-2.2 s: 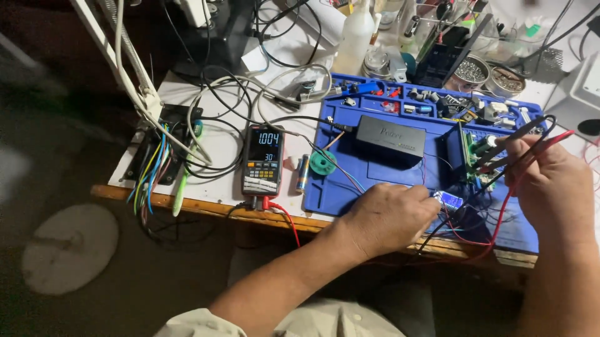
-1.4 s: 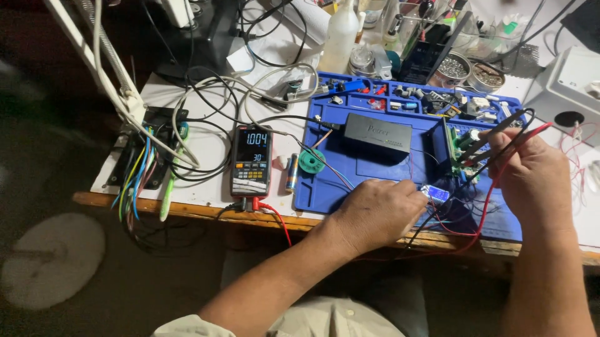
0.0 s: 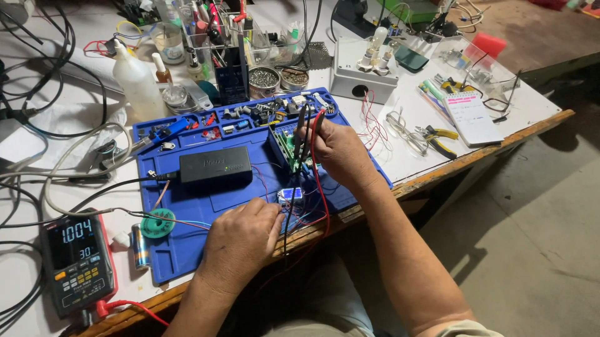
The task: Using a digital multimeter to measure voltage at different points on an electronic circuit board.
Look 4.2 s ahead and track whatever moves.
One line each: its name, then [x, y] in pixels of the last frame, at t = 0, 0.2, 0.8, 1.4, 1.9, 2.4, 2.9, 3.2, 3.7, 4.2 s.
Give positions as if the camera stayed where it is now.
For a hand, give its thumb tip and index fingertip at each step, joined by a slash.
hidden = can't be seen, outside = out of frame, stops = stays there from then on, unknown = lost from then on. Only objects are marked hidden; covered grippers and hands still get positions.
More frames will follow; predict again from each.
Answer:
left hand: [282, 217]/[275, 216] [282, 217]/[275, 214] [282, 216]/[275, 215] [282, 216]/[275, 216] [281, 216]/[276, 214] [282, 217]/[273, 216] [279, 197]/[274, 197] [305, 133]/[294, 116] [304, 120]/[303, 116] [302, 123]/[300, 119]

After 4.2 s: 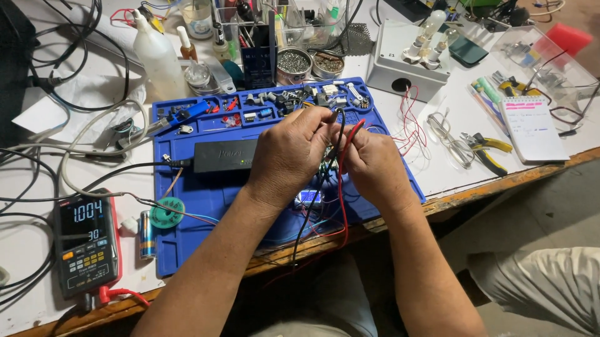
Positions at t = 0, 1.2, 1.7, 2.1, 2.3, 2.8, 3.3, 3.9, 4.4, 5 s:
red multimeter probe: [347, 139] [351, 143] [407, 179] [401, 192] [398, 191] [394, 192] stops
black multimeter probe: [328, 125] [334, 128] [333, 128] [334, 128] [334, 128] [335, 134] [336, 137] [334, 132] stops
left hand: [334, 124]/[333, 119] [336, 128]/[334, 122] [334, 127]/[334, 122] [334, 129]/[333, 123] [334, 130]/[335, 124] [336, 134]/[335, 127] stops
right hand: [336, 133]/[332, 147] [336, 135]/[336, 151] [418, 178]/[388, 163] [401, 188]/[379, 182] [398, 188]/[376, 183] [393, 188]/[373, 185] stops

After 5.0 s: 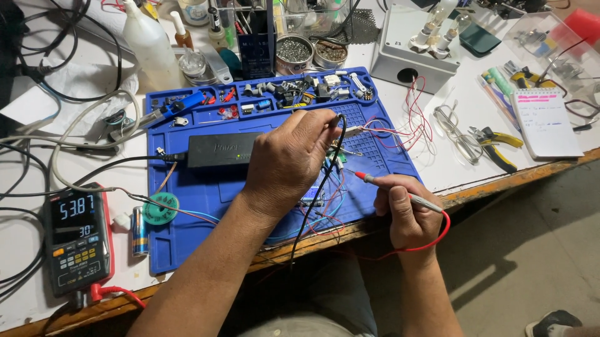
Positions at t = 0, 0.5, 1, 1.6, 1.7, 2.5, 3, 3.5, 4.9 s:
red multimeter probe: [397, 191] [398, 188] [406, 191] [400, 190] [400, 189] [392, 211] [394, 217] [405, 219] [405, 216]
black multimeter probe: [334, 124] [311, 121] [319, 134] outside outside [190, 295] [228, 244] [213, 218] [215, 226]
left hand: [336, 128]/[335, 120] [316, 118]/[320, 107] [327, 117]/[327, 106] outside outside unknown
right hand: [396, 186]/[376, 182] [400, 185]/[377, 180] [403, 184]/[381, 179] [393, 186]/[382, 179] [393, 183]/[382, 177] [387, 207]/[375, 197] [383, 220]/[382, 203] [397, 217]/[393, 201] [396, 216]/[394, 203]

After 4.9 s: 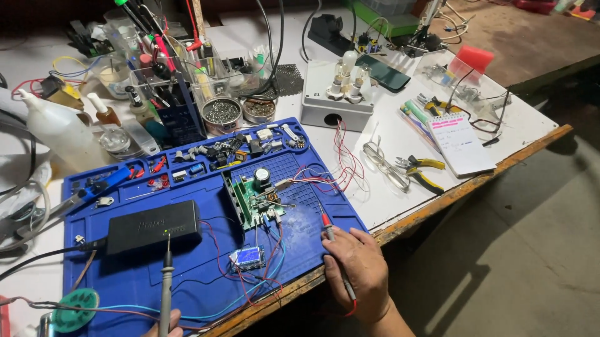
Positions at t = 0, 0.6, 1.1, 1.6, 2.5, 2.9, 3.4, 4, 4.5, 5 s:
black multimeter probe: [166, 295] [158, 278] [170, 285] [176, 284] [185, 285] stops
left hand: [182, 315]/[169, 323] [169, 314]/[172, 300] [184, 332]/[180, 302] [186, 329]/[183, 307] [198, 334]/[195, 305] [195, 331]/[198, 309] [199, 334]/[194, 307] [196, 332]/[191, 307] stops

